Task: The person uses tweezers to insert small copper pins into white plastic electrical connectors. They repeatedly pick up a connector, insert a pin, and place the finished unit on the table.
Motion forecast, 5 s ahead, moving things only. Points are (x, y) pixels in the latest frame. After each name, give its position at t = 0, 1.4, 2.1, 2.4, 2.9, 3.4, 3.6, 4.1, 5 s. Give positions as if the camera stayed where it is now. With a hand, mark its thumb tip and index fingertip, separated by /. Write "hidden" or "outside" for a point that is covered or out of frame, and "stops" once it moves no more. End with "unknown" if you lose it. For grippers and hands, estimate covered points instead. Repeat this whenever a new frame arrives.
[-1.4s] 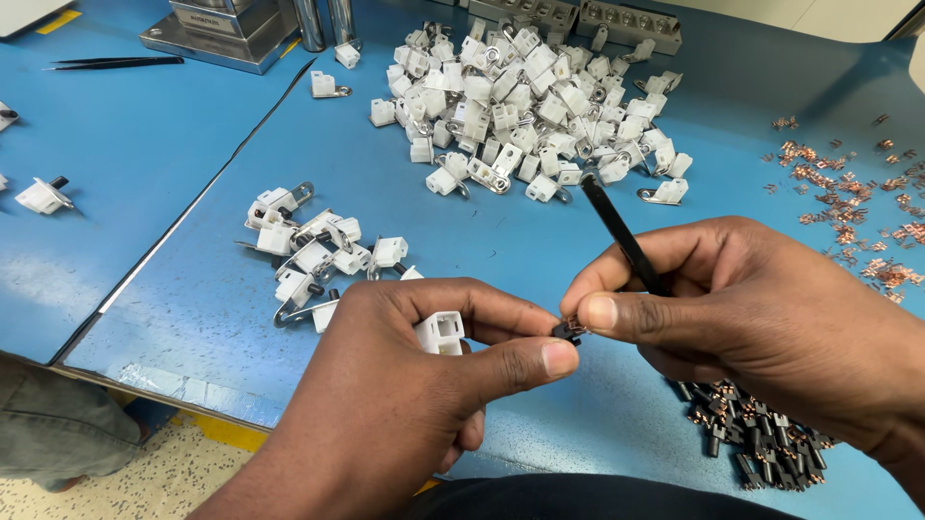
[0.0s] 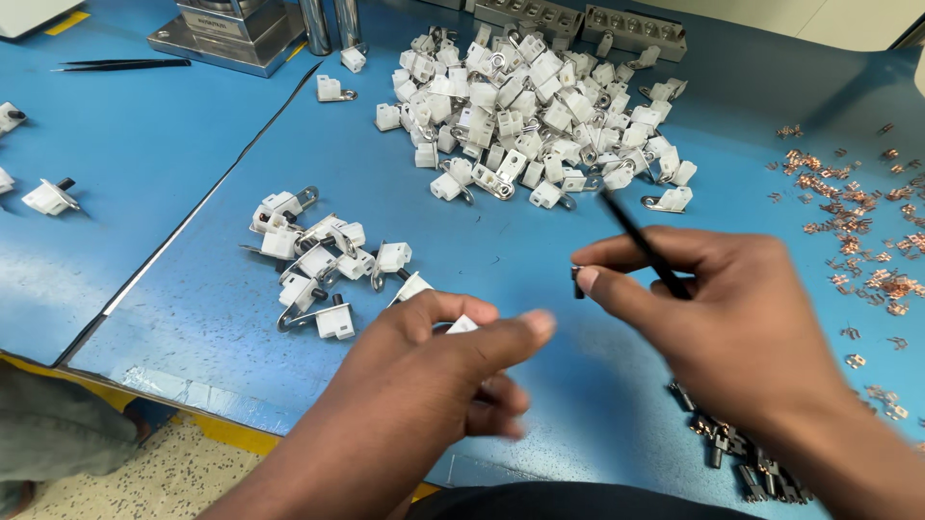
black metal tweezers: (645, 246) (650, 218) (653, 172) (648, 204) (697, 119) (674, 156) (617, 203) (606, 326) (725, 210)
white plastic connector: (462, 328) (465, 313) (506, 289) (536, 249) (544, 272) (539, 297) (401, 271) (343, 259) (343, 259)
white plastic connector: hidden hidden hidden hidden hidden hidden hidden (541, 335) (583, 327)
black pin with copper contact: (578, 282) (572, 213) (591, 235) (577, 245) (547, 266) hidden hidden hidden hidden
left hand: (520, 335)/(483, 344) (510, 327)/(478, 315) (545, 314)/(509, 308) (566, 268)/(536, 267) (595, 297)/(556, 285) (581, 331)/(545, 322) (427, 299)/(407, 290) (597, 359)/(574, 350) (636, 350)/(607, 345)
right hand: (607, 289)/(607, 277) (624, 257)/(633, 260) (587, 210)/(586, 217) (584, 256)/(590, 230) (729, 51)/(666, 76) (659, 191)/(632, 182) (595, 210)/(597, 204) (613, 369)/(624, 378) (681, 272)/(666, 263)

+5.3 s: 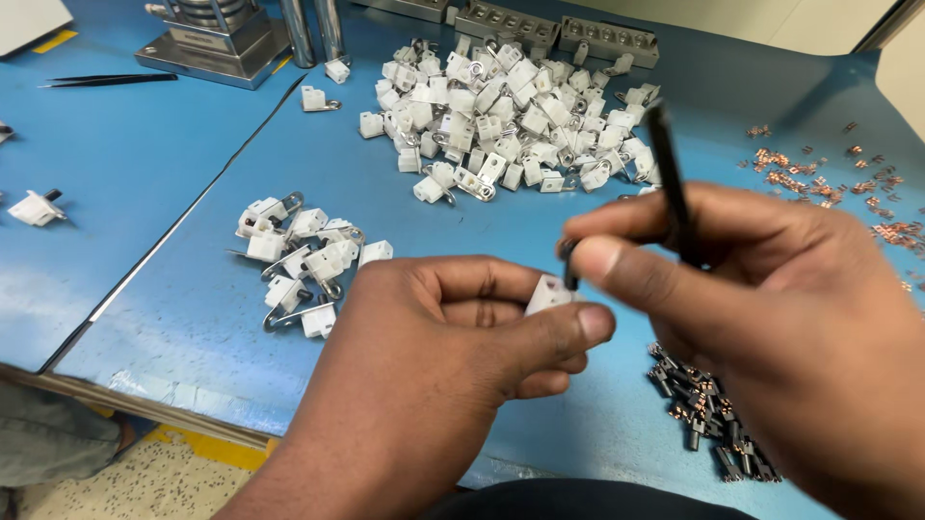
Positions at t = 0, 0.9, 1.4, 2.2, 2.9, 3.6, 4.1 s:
black metal tweezers: (672, 185) (652, 273) (699, 147) (664, 151) (610, 197) (533, 311) (506, 293)
white plastic connector: (549, 296) (539, 317) (560, 299) (544, 292) (538, 318) (398, 261) (398, 261)
white plastic connector: hidden hidden hidden hidden hidden (475, 356) (403, 367)
black pin with copper contact: (569, 264) (555, 312) (568, 295) (552, 291) hidden hidden hidden
left hand: (590, 325)/(575, 330) (582, 344)/(578, 333) (604, 322)/(585, 322) (585, 314)/(573, 327) (583, 340)/(563, 336) (520, 370)/(509, 347) (450, 374)/(441, 370)
right hand: (629, 269)/(615, 243) (604, 326)/(590, 301) (700, 101)/(654, 114) (638, 185)/(609, 183) (598, 240)/(580, 233) (515, 378)/(506, 357) (497, 333)/(501, 326)

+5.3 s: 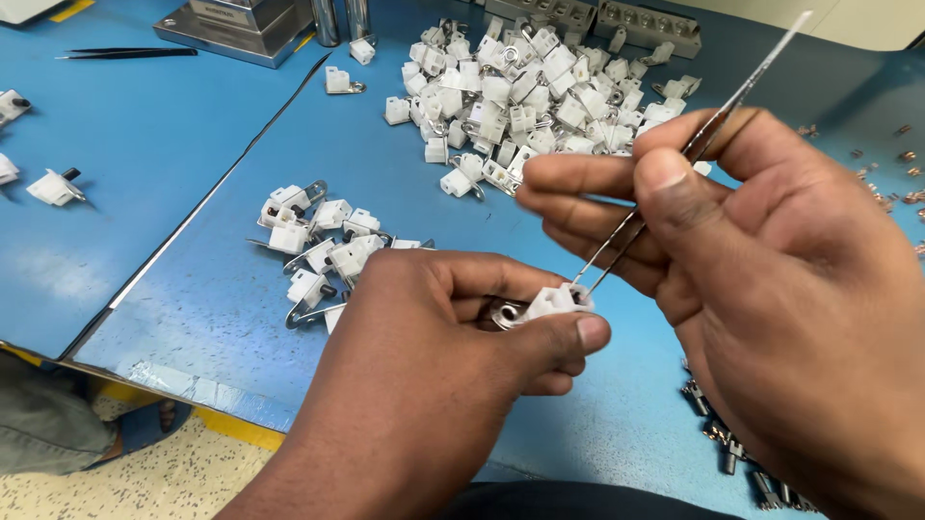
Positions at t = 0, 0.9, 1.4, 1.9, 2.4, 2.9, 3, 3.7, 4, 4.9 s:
black metal tweezers: (691, 152) (673, 126) (478, 186) (665, 304) (681, 279) (746, 285) (821, 273) (845, 233) (769, 268) (833, 166)
white plastic connector: (554, 305) (548, 279) (374, 205) (375, 220) stops
white plastic connector: hidden hidden hidden (600, 310) (606, 283) (617, 319) (606, 333) (664, 369) (638, 365) (614, 331)
black pin with copper contact: hidden hidden hidden hidden hidden hidden hidden (702, 309) (647, 347) (620, 321)
left hand: (589, 333)/(570, 335) (559, 318)/(548, 317) (405, 212)/(350, 198) (368, 96)/(330, 56) (379, 135)/(336, 79) (726, 380)/(646, 340) (695, 390)/(621, 375) (784, 416)/(732, 401) (719, 405)/(664, 402) (680, 383)/(620, 380)
right hand: (683, 181)/(664, 182) (578, 163)/(603, 150) (482, 207)/(503, 194) (617, 338)/(641, 347) (644, 320)/(649, 330) (724, 339)/(715, 360) (779, 322)/(782, 318) (805, 315)/(775, 311) (706, 336)/(729, 360) (804, 144)/(777, 132)

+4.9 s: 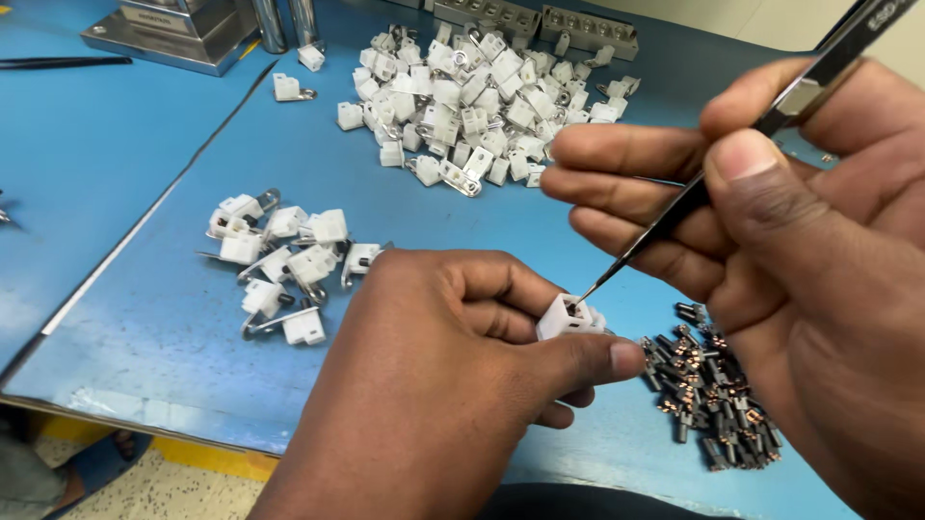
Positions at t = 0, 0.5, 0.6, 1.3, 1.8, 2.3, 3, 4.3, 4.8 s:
black metal tweezers: (737, 152) (750, 205) (728, 269) (669, 286) (710, 169) (681, 276) (727, 133) (325, 274) (386, 108)
white plastic connector: (569, 319) (439, 335) (391, 320) (426, 358) hidden hidden hidden hidden hidden
white plastic connector: hidden hidden hidden hidden (569, 308) (573, 283) (572, 294) hidden hidden
white plastic connector: (288, 88) (288, 88) (288, 88) (288, 88) (288, 88) (288, 88) (288, 88) (288, 88) (376, 164)
black pin with copper contact: (575, 309) (513, 340) (503, 346) (439, 377) hidden hidden hidden hidden hidden
black pin with copper contact: hidden hidden hidden (625, 320) (618, 234) (573, 269) (573, 287) hidden hidden
bunch of assembled white connectors: (286, 264) (286, 264) (286, 264) (286, 264) (286, 264) (286, 264) (286, 264) (171, 196) (16, 171)
left hand: (627, 360)/(574, 363) (501, 345)/(431, 332) (426, 338)/(364, 326) (596, 200)/(598, 165) (602, 327)/(587, 309) (607, 305)/(551, 362) (599, 318)/(584, 323) (286, 255)/(241, 185) (312, 123)/(292, 74)
right hand: (712, 133)/(690, 123) (720, 220)/(696, 215) (696, 288)/(688, 285) (632, 319)/(649, 313) (651, 233)/(623, 223) (626, 268)/(593, 233) (728, 85)/(677, 93) (274, 211)/(267, 210) (408, 144)/(409, 145)

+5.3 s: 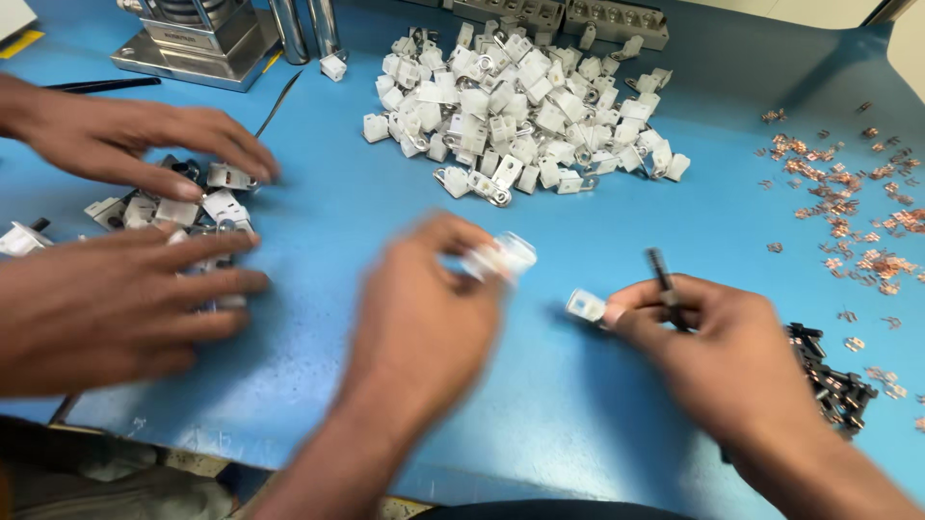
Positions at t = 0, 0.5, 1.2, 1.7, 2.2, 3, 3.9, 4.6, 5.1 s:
black metal tweezers: (666, 289) (747, 278) (757, 334) (794, 187) (763, 212) (732, 313) (683, 275) (647, 292) (692, 165)
white plastic connector: (503, 257) (585, 337) (630, 355) (639, 336) (549, 322) (308, 262) stops
white plastic connector: (585, 305) (588, 318) (588, 318) (588, 318) (588, 318) (507, 364) (548, 343) (547, 309) (570, 310)
black pin with copper contact: hidden hidden hidden (644, 329) (469, 301) (290, 273) stops
left hand: (486, 290)/(471, 274) (605, 350)/(587, 333) (678, 365)/(653, 357) (670, 359)/(628, 355) (563, 349)/(538, 322) (540, 370)/(515, 374) (591, 367)/(572, 355) (586, 315)/(567, 318) (610, 337)/(582, 335)
right hand: (610, 319)/(612, 312) (726, 313)/(743, 310) (668, 344)/(644, 317) (840, 134)/(779, 132) (808, 127)/(771, 121) (695, 357)/(708, 342) (639, 312)/(644, 301) (582, 328)/(576, 295) (730, 164)/(694, 169)

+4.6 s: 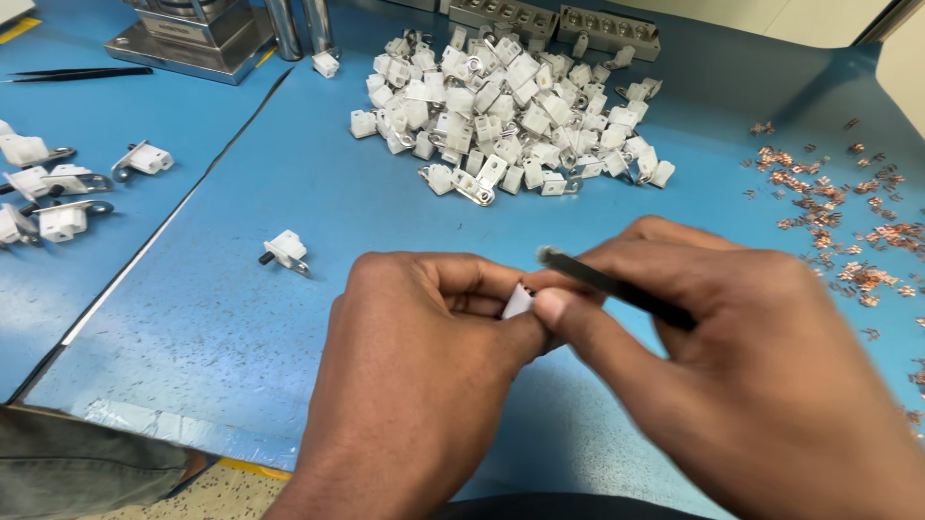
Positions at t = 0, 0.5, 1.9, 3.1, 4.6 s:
black metal tweezers: (619, 289) (666, 165) (697, 357) (727, 248) hidden
white plastic connector: (519, 302) (540, 302) hidden (349, 292) (349, 292)
white plastic connector: hidden hidden hidden (564, 278) (298, 265)
black pin with copper contact: (529, 292) (542, 294) hidden (338, 310) (338, 310)
left hand: (558, 310)/(542, 314) (580, 332)/(555, 331) (430, 272)/(414, 224) (590, 280)/(557, 301) (327, 277)/(294, 261)
right hand: (553, 323)/(550, 291) (702, 165)/(668, 169) (669, 402)/(683, 391) (613, 288)/(616, 259) (437, 196)/(457, 180)

